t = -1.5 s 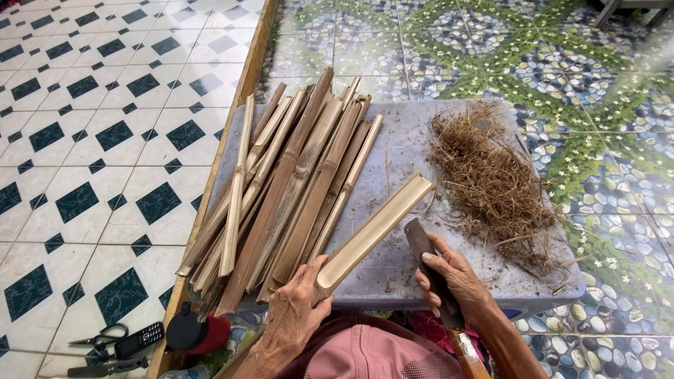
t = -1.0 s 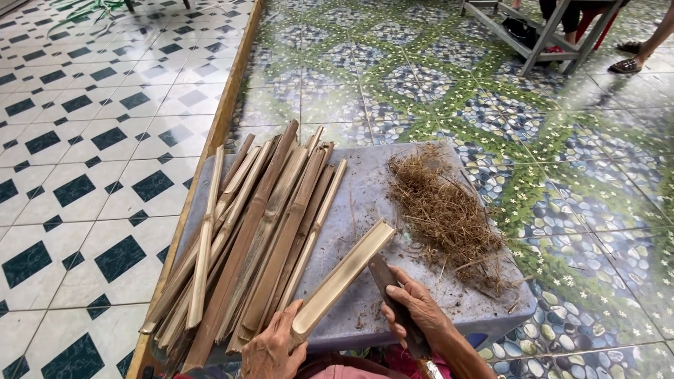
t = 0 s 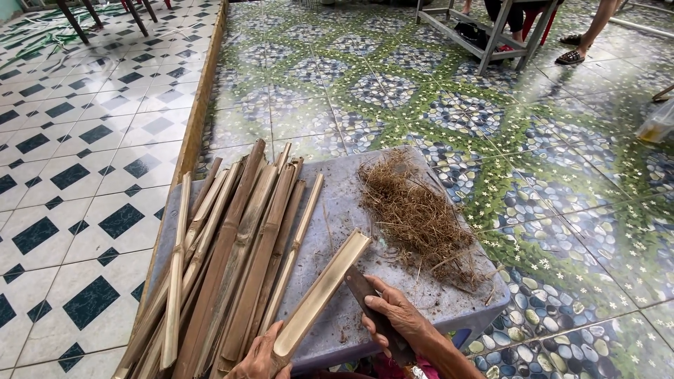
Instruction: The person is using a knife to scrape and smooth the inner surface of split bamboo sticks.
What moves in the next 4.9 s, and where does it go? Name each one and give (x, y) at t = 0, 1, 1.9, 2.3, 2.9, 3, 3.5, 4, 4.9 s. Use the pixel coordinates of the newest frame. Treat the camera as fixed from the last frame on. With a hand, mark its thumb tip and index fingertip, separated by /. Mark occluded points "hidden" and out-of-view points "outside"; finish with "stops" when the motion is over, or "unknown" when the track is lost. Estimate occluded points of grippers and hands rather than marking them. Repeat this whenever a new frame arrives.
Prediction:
left hand: (286, 366)/(283, 321) (289, 366)/(286, 323) (298, 366)/(282, 323) (272, 327)/(283, 321) (280, 333)/(283, 321) (278, 343)/(282, 322) (256, 323)/(269, 318) (282, 362)/(264, 311) (276, 357)/(267, 319)
right hand: (365, 299)/(357, 277) (366, 300)/(355, 281) (366, 301)/(356, 287) (366, 302)/(357, 287) (366, 302)/(356, 287) (366, 301)/(356, 284) (367, 301)/(356, 288) (343, 335)/(326, 300) (357, 314)/(344, 278)

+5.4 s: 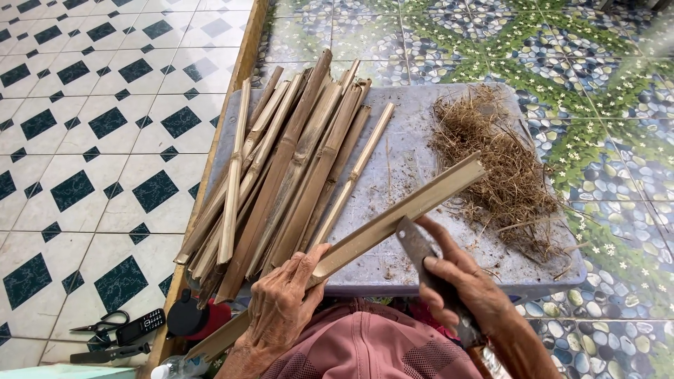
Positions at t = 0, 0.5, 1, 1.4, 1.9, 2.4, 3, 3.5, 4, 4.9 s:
left hand: (325, 276)/(325, 242) (321, 273)/(326, 241) (315, 275)/(321, 240) (314, 272)/(318, 242) (316, 285)/(325, 242) (314, 282)/(324, 246) (316, 289)/(325, 247) (324, 284)/(325, 249) (310, 263)/(318, 249) (310, 260)/(314, 247)
right hand: (427, 264)/(417, 217) (438, 257)/(430, 209) (444, 251)/(434, 205) (441, 253)/(433, 207) (441, 244)/(436, 207) (431, 246)/(424, 213) (431, 248)/(424, 216) stops

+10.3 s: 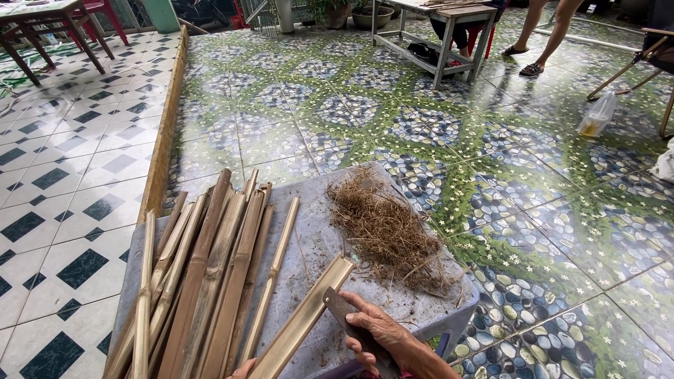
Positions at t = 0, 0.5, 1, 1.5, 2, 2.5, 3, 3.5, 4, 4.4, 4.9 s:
right hand: (345, 320)/(335, 295) (345, 318)/(333, 296) (346, 317)/(335, 296) (347, 318)/(336, 295) (346, 315)/(336, 295) (331, 329)/(323, 300) (316, 346)/(303, 312) (331, 335)/(318, 299) (356, 306)/(343, 270) (364, 295)/(351, 262) (359, 293)/(353, 248)

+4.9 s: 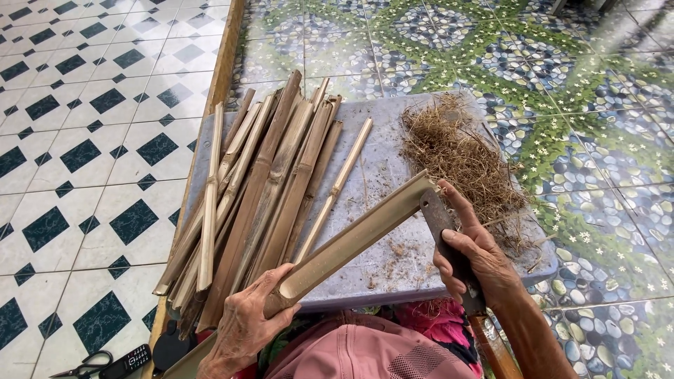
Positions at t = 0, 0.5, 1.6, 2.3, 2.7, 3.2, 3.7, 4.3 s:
right hand: (444, 232)/(443, 181) (455, 227)/(454, 188) (425, 240)/(421, 207) stops

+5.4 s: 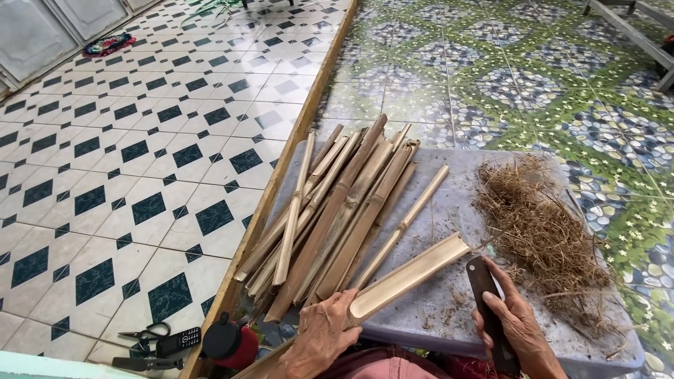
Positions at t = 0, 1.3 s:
left hand: (359, 331)/(353, 289) (384, 289)/(377, 247)
right hand: (485, 293)/(486, 258) (483, 275)/(479, 230)

